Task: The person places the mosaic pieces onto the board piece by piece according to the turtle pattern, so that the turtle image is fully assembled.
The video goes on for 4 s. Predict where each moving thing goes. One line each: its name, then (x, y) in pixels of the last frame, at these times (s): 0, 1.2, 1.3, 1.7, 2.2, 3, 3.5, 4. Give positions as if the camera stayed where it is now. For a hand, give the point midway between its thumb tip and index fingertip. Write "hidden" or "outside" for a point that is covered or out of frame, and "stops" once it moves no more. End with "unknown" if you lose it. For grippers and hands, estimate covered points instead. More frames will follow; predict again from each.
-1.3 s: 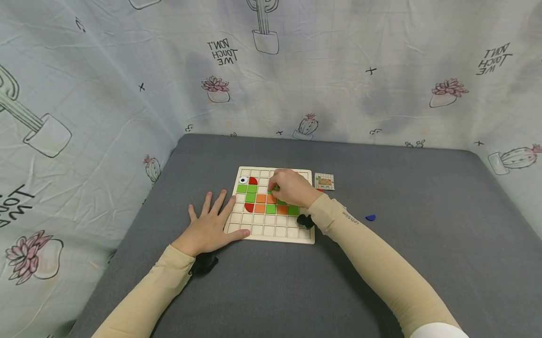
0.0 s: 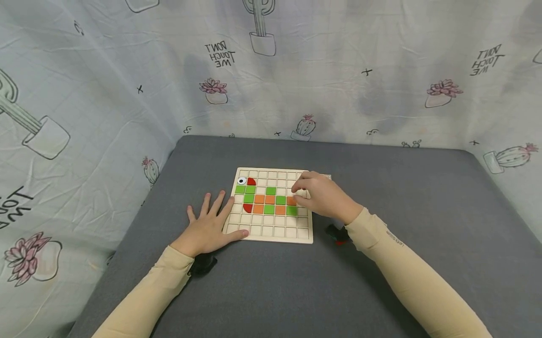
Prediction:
orange square tile: hidden hidden hidden (353, 229) (352, 228) (354, 228) (351, 225) (335, 218)
right hand: (291, 198) (334, 219) (338, 222) (344, 230) (344, 233) (346, 233) (344, 232) (329, 225)

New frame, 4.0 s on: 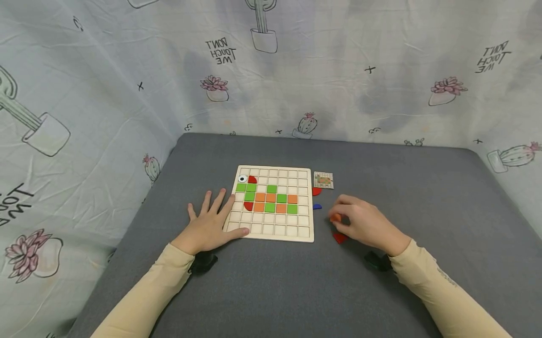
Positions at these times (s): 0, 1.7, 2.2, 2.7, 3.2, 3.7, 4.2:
orange square tile: (336, 217) (285, 189) stops
right hand: (330, 224) (278, 196) (275, 192) (275, 193) (275, 193) (289, 184) (308, 191)

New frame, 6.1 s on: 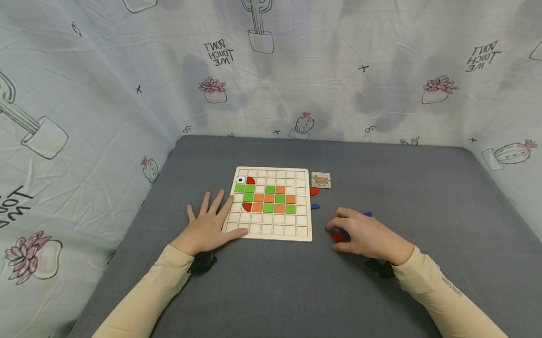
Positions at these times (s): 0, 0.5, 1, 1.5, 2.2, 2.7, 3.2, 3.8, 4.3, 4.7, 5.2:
red quarter-circle tile: (338, 237) (337, 234) (339, 231) (337, 226) (328, 224) (327, 224) (328, 224) (321, 218) (302, 204) (286, 194) (267, 189)
right hand: (329, 243) (331, 240) (331, 239) (329, 234) (323, 230) (323, 231) (326, 231) (317, 226) (297, 211) (281, 199) (261, 193)

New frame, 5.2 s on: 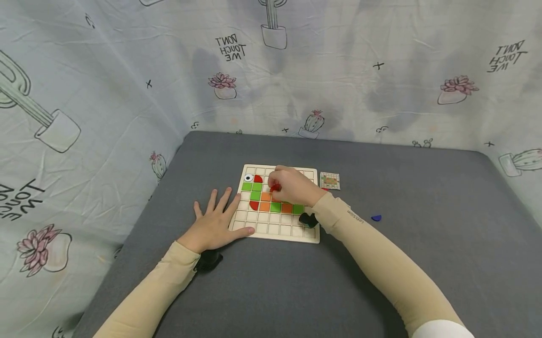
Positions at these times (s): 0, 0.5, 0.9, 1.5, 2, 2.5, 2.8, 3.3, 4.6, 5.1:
right hand: (269, 192) (262, 191) (262, 190) (265, 188) (289, 182) (311, 183) (318, 188) (321, 195) (321, 202) (319, 202)

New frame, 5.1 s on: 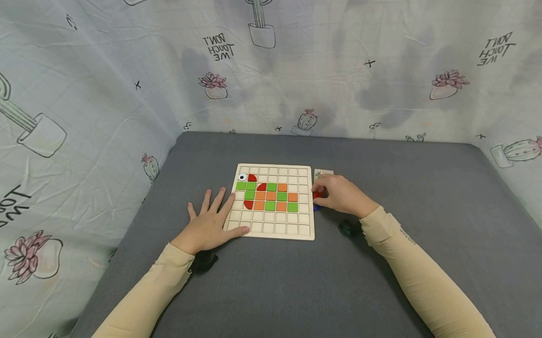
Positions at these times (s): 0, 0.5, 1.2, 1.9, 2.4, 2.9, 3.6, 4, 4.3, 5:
red quarter-circle tile: (318, 194) (321, 194) (322, 194) (321, 192) (303, 187) (291, 186) stops
right hand: (311, 200) (314, 200) (318, 199) (316, 198) (297, 194) (286, 192) (286, 191) (286, 190) (290, 190) (315, 201)

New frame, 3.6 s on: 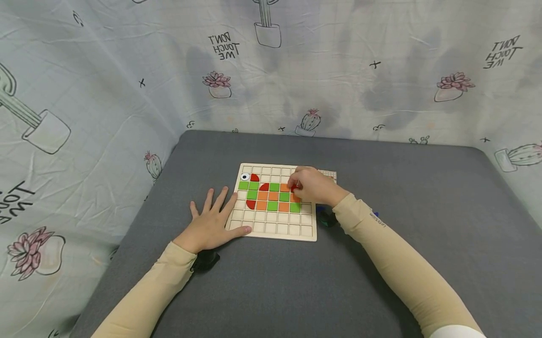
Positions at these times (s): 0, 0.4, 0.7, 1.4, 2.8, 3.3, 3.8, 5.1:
blue half-round tile: (320, 209) (320, 209) (320, 209) (320, 209) (322, 209) (323, 207) (312, 196) (307, 197)
right hand: (289, 191) (289, 190) (293, 190) (318, 202) (316, 215) (318, 213) (308, 199) (304, 199)

